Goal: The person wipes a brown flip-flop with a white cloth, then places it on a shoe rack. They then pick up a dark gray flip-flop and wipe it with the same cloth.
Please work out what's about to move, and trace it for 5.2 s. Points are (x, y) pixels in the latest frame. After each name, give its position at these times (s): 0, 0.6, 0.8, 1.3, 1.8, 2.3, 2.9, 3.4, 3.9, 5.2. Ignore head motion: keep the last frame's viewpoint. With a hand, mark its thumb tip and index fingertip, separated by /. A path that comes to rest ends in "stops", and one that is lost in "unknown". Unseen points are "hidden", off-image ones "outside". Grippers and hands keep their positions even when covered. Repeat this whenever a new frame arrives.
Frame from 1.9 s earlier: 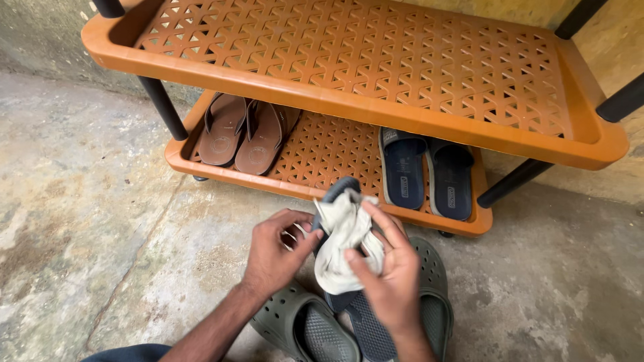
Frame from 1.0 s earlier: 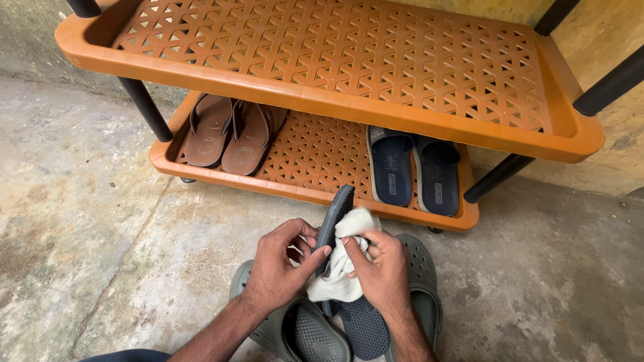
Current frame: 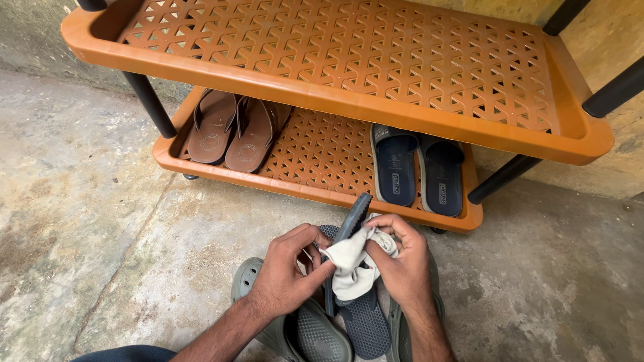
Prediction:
dark gray flip-flop: (335, 251) (330, 249) (330, 250) (333, 249) (327, 238) (321, 236) (319, 230) (321, 237) (322, 227) (336, 233)
white cloth: (355, 260) (351, 244) (354, 246) (358, 238) (345, 278) (340, 267) (323, 249) (362, 244) (344, 239) (321, 274)
left hand: (334, 260)/(326, 250) (329, 254)/(319, 243) (331, 255)/(319, 244) (327, 251)/(317, 243) (307, 229)/(304, 220) (316, 253)/(305, 206) (322, 253)/(328, 220) (303, 243)/(303, 228) (308, 247)/(304, 236) (306, 239)/(308, 227)
right hand: (364, 240)/(365, 226) (346, 239)/(351, 230) (344, 247)/(354, 221) (358, 239)/(368, 231) (345, 271)/(352, 265) (336, 267)/(335, 242) (324, 251)/(326, 230) (364, 243)/(363, 229) (341, 252)/(346, 218) (327, 283)/(321, 271)

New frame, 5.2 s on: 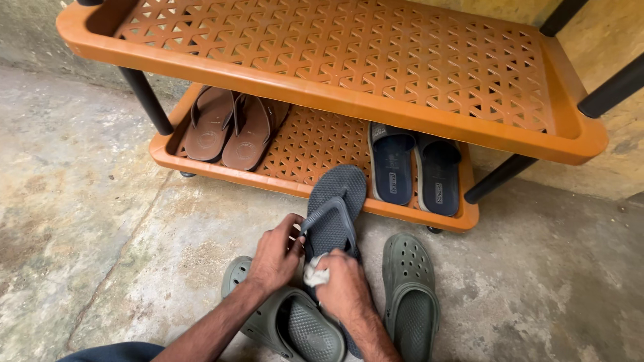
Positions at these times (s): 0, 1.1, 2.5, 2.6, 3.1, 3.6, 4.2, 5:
dark gray flip-flop: (332, 231) (331, 232) (296, 231) (297, 230) (313, 232) (316, 241) stops
white cloth: (317, 273) (326, 259) (305, 271) (306, 269) (343, 232) (355, 259) (326, 279) (321, 252)
left hand: (301, 237)/(304, 225) (307, 236)/(306, 221) (304, 222)/(274, 215) (297, 222)/(275, 212) (298, 231)/(293, 209) (317, 234)/(300, 220) (303, 238)/(293, 210) (303, 241)/(296, 219)
right hand: (323, 281)/(316, 269) (331, 274)/(327, 261) (307, 288)/(301, 241) (312, 288)/(304, 239) (353, 242)/(350, 219) (355, 268)/(359, 225) (340, 281)/(323, 273) (311, 283)/(316, 255)

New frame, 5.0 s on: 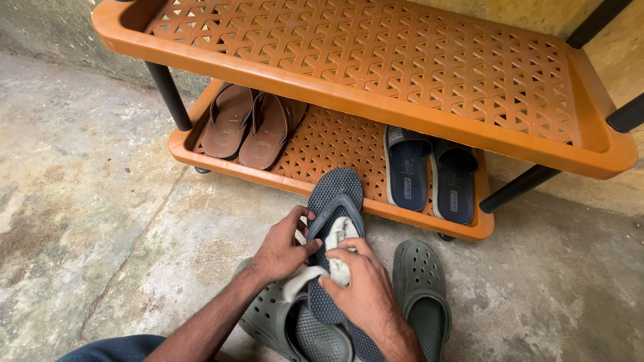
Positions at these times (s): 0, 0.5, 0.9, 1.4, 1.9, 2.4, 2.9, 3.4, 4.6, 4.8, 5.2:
white cloth: (335, 253) (329, 257) (352, 247) (332, 258) (349, 281) (348, 254) (345, 248) (342, 254) (332, 304) (340, 328) (340, 245)
left hand: (317, 242)/(311, 219) (317, 239)/(316, 219) (319, 238)/(317, 219) (315, 240)/(317, 221) (317, 242)/(319, 224) (319, 242)/(320, 222) (322, 243)/(320, 221) (321, 244)/(321, 223) (318, 238)/(319, 215) (320, 240)/(321, 213) (326, 250)/(330, 214)
right hand: (325, 284)/(330, 256) (309, 287)/(321, 254) (358, 253)/(354, 239) (323, 291)/(329, 276) (360, 274)/(350, 265) (346, 283)/(338, 253) (340, 267)/(326, 247) (345, 262)/(353, 251) (342, 307)/(335, 296) (338, 326)/(331, 320) (333, 261)/(343, 218)

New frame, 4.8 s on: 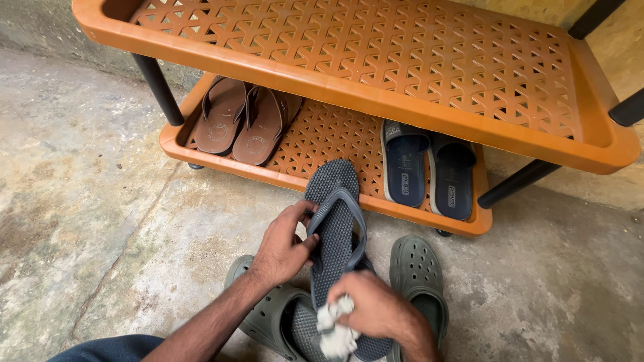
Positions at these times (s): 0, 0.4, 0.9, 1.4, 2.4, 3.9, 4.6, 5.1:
dark gray flip-flop: (332, 236) (336, 237) (333, 235) (330, 236) (333, 239) (347, 261) (348, 263) (349, 266)
white cloth: (336, 326) (336, 242) (335, 295) (352, 247) (349, 251) (360, 251) (366, 241) (365, 240)
left hand: (315, 237)/(317, 210) (321, 247)/(326, 211) (315, 241)/(317, 208) (319, 232)/(316, 204) (321, 234)/(310, 216) (343, 262)/(323, 236) (339, 260)/(329, 241) (343, 264)/(329, 241)
right hand: (334, 324)/(327, 318) (328, 259)/(339, 215) (338, 300)/(332, 285) (348, 255)/(349, 236) (350, 256)/(356, 231) (352, 260)/(361, 249) (360, 252)/(363, 233) (361, 247)/(364, 237)

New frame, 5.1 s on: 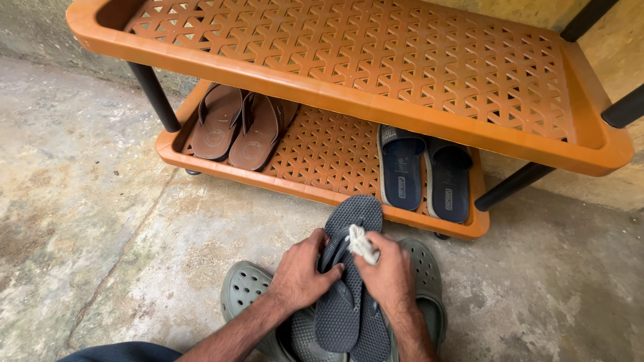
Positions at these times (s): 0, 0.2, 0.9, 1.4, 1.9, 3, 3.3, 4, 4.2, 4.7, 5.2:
dark gray flip-flop: (345, 271) (344, 273) (345, 280) (348, 272) (326, 235) (313, 241) (340, 247) stops
white cloth: (361, 244) (361, 294) (355, 214) (384, 219) (332, 258) (320, 308) (363, 244) (351, 259) (336, 279) (339, 265) (346, 261)
left hand: (339, 269)/(325, 246) (339, 270)/(322, 246) (348, 279)/(346, 252) (337, 261)/(326, 257) (321, 239)/(315, 238) (315, 250)/(299, 233) (322, 257)/(316, 237) (326, 256)/(326, 236) (328, 257)/(327, 236) (325, 255)/(327, 234) (327, 253)/(329, 230)
right hand: (358, 252)/(360, 242) (358, 296)/(357, 288) (348, 228)/(360, 212) (384, 225)/(383, 213) (333, 268)/(331, 259) (316, 313)/(321, 249) (361, 251)/(362, 238) (356, 271)/(351, 252) (339, 291)/(333, 278) (344, 281)/(338, 265) (335, 276)/(344, 260)

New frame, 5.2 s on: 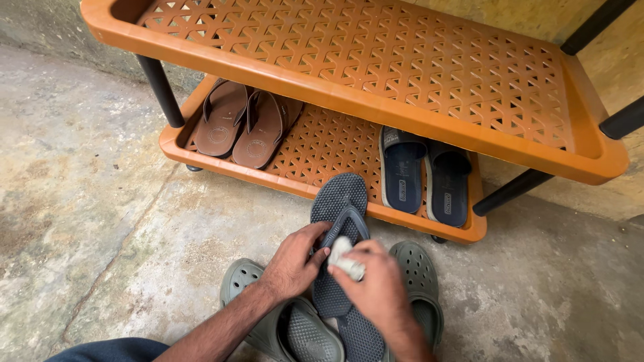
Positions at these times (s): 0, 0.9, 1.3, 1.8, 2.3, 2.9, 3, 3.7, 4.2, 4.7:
dark gray flip-flop: (336, 244) (338, 248) (355, 257) (363, 264) (358, 259) (361, 261) (361, 260) (338, 260) (336, 256) (316, 221)
white cloth: (345, 259) (342, 277) (392, 232) (382, 227) (360, 238) (405, 224) (408, 225) (350, 254) (356, 245) (343, 244)
left hand: (327, 251)/(330, 229) (330, 259)/(337, 234) (346, 281)/(358, 254) (357, 300)/(366, 279) (351, 298)/(348, 282) (346, 294)/(343, 281) (344, 293)/(342, 278) (349, 295)/(324, 265) (331, 277)/(320, 252) (323, 244)/(308, 230)
right hand: (335, 275)/(343, 259) (348, 296)/(339, 282) (403, 233)/(401, 223) (373, 243)/(374, 234) (351, 254)/(344, 248) (401, 234)/(401, 225) (404, 232)/(404, 225) (340, 268)/(337, 255) (353, 266)/(351, 244) (339, 269)/(339, 239)

